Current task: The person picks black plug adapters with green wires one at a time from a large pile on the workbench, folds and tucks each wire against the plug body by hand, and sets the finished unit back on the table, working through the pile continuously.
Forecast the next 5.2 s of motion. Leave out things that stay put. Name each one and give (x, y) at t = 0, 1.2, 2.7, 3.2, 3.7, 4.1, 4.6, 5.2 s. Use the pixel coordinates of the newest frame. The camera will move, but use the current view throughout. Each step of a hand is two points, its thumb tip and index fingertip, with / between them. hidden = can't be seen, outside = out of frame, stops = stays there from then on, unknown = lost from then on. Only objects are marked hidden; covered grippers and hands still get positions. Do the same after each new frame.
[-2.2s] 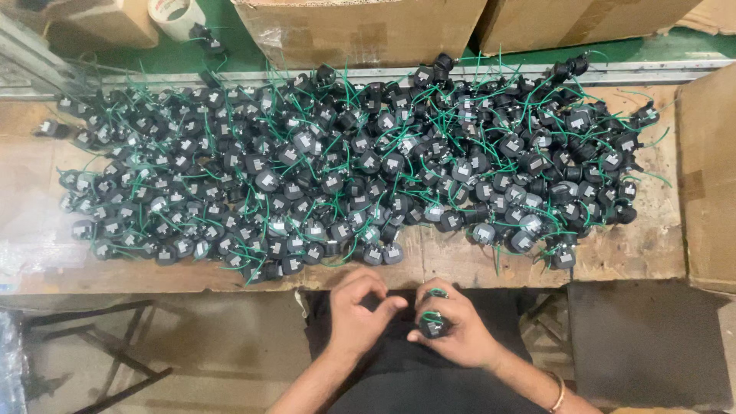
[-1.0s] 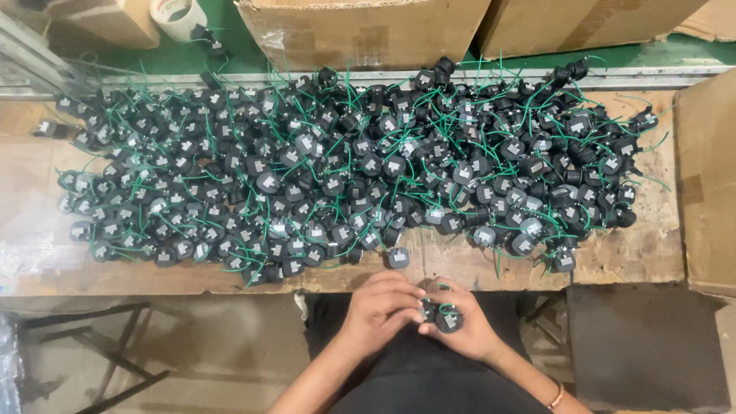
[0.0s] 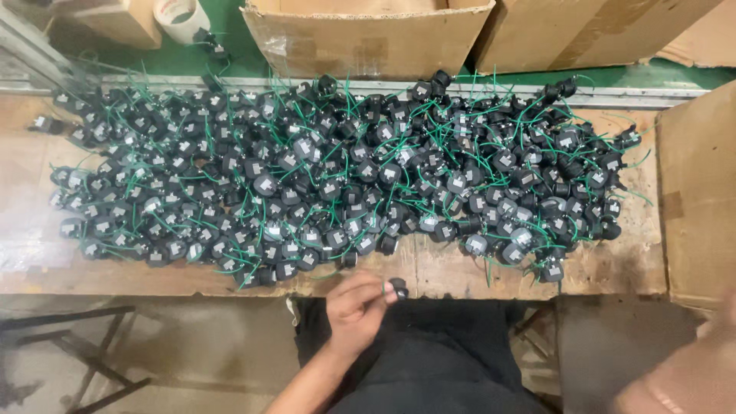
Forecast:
black plug with green wire: (397, 289) (420, 309) (435, 303) (436, 298) (437, 292) (438, 288) hidden hidden
black plug with green wire: (365, 244) hidden hidden (419, 314) (436, 321) (452, 310) (434, 326) (472, 297)
black plug with green wire: (388, 244) (388, 244) (388, 244) (388, 244) (388, 244) (388, 244) (388, 244) (397, 261)
left hand: (395, 293)/(388, 287) (369, 228)/(375, 214) (377, 254)/(378, 249) (407, 317)/(406, 310) (376, 254)/(387, 243) (399, 260)/(405, 257) (420, 318)/(408, 302) (397, 270)/(393, 259)
right hand: (697, 271)/outside (407, 314)/(406, 293) (418, 308)/(412, 289) (402, 332)/(402, 306) (404, 334)/(423, 321) (421, 316)/(428, 277) (407, 329)/(408, 309) (455, 296)/(448, 271)

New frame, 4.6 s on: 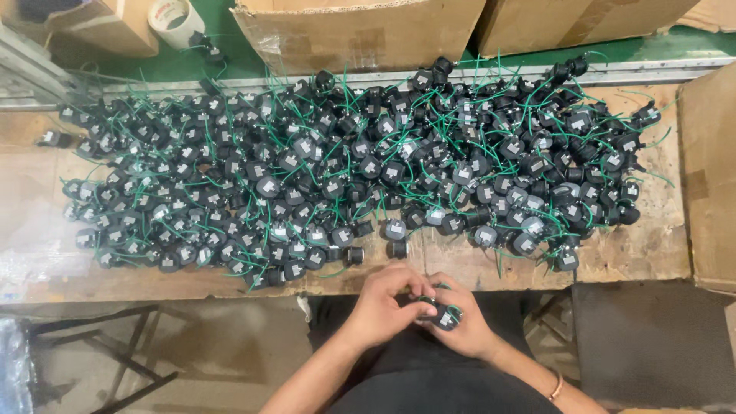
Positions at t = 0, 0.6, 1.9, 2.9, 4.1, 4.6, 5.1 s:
black plug with green wire: (446, 319) (484, 288) hidden hidden hidden hidden hidden
black plug with green wire: (397, 250) (400, 257) (454, 283) (454, 285) hidden hidden hidden
black plug with green wire: (394, 230) (394, 230) (397, 229) (434, 301) hidden hidden hidden
black plug with green wire: hidden hidden (416, 213) (416, 213) (412, 238) (445, 277) (442, 286)
left hand: (432, 311)/(419, 295) (407, 264)/(402, 253) (417, 251)/(402, 230) (442, 287)/(423, 277) (421, 244)/(413, 232) (438, 277)/(431, 264) (443, 299)/(445, 290)
right hand: (419, 322)/(420, 302) (467, 287)/(459, 262) (476, 270)/(459, 245) (443, 298)/(448, 260) (610, 236)/(658, 208) (447, 293)/(440, 248) (442, 303)/(451, 255)

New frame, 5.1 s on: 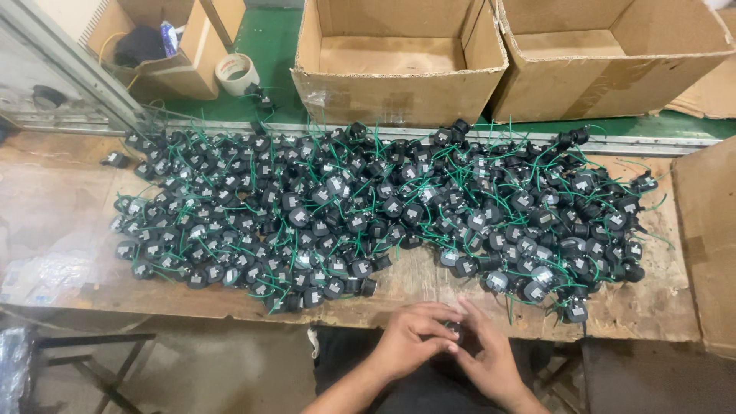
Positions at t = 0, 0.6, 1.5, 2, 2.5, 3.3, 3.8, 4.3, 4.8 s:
black plug with green wire: (451, 331) (460, 348) (469, 323) hidden hidden hidden hidden hidden hidden
black plug with green wire: hidden hidden (452, 315) (459, 325) (460, 331) (450, 324) (461, 328) (467, 313) (448, 328)
left hand: (452, 345)/(454, 335) (464, 347)/(467, 332) (449, 307)/(442, 280) (446, 332)/(452, 320) (455, 302)/(449, 294) (439, 303)/(447, 299) (421, 298)/(413, 289) (420, 281)/(434, 271) (436, 309)/(419, 301)
right hand: (449, 351)/(461, 301) (455, 353)/(474, 313) (450, 339)/(462, 295) (447, 335)/(454, 307) (448, 336)/(457, 317) (437, 335)/(441, 302) (439, 351)/(451, 323) (442, 322)/(439, 285) (421, 332)/(426, 308)

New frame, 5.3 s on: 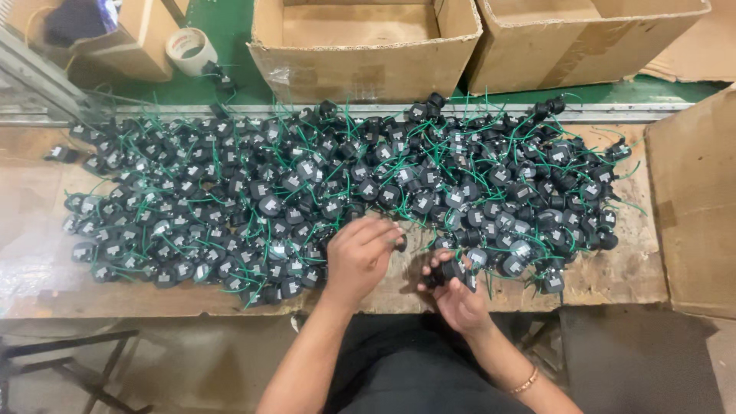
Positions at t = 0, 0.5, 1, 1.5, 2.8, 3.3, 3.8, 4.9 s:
black plug with green wire: (398, 243) (428, 294) (431, 292) (435, 275) (462, 278) hidden hidden hidden
black plug with green wire: (360, 247) (360, 247) (360, 247) (359, 247) (435, 293) hidden hidden hidden
black plug with green wire: hidden hidden hidden hidden hidden hidden (416, 260) (455, 304)
left hand: (392, 242)/(402, 232) (422, 294)/(428, 284) (404, 275)/(389, 263) (357, 249)/(358, 229) (422, 290)/(431, 278) (423, 263)/(413, 239) (409, 255)/(410, 258) (438, 296)/(444, 286)
right hand: (451, 279)/(442, 253) (435, 287)/(434, 259) (444, 287)/(439, 262) (453, 274)/(440, 250) (429, 299)/(451, 264) unknown

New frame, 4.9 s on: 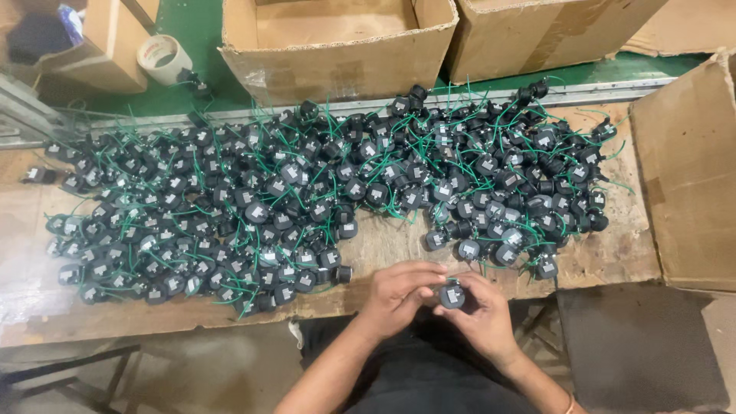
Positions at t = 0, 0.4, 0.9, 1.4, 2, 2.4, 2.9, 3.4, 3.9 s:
black plug with green wire: (435, 239) (435, 239) (422, 250) (443, 299) (449, 302) (469, 288) hidden hidden hidden
black plug with green wire: hidden hidden (447, 231) (447, 231) (447, 231) (437, 255) (444, 305) (466, 298) (465, 301)
left hand: (434, 290)/(439, 279) (445, 289)/(431, 281) (424, 262)/(416, 249) (439, 285)/(437, 260) (446, 278)/(430, 265) (433, 261)/(442, 254) (442, 314)/(431, 299) (448, 296)/(457, 288) (443, 246)/(434, 234)
right hand: (440, 309)/(446, 286) (434, 309)/(443, 284) (451, 299)/(455, 275) (429, 312)/(433, 277) (436, 312)/(449, 290) (444, 302)/(456, 258) (432, 323)/(432, 289) (445, 308)/(445, 285) (443, 315)/(452, 297)

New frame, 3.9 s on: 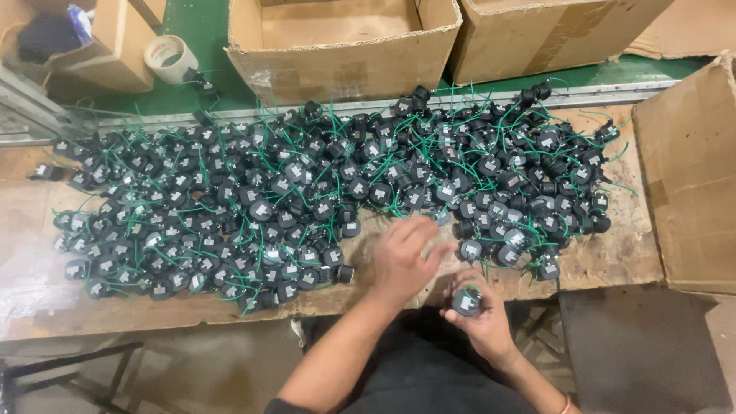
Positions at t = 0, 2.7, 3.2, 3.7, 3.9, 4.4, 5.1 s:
black plug with green wire: (467, 301) (473, 320) hidden hidden hidden hidden hidden
black plug with green wire: (439, 216) (443, 312) hidden hidden hidden hidden hidden
black plug with green wire: (345, 274) (345, 274) (345, 274) (355, 272) (362, 278) (429, 316) (429, 314)
right hand: (444, 315)/(454, 297) (445, 325)/(436, 301) unknown

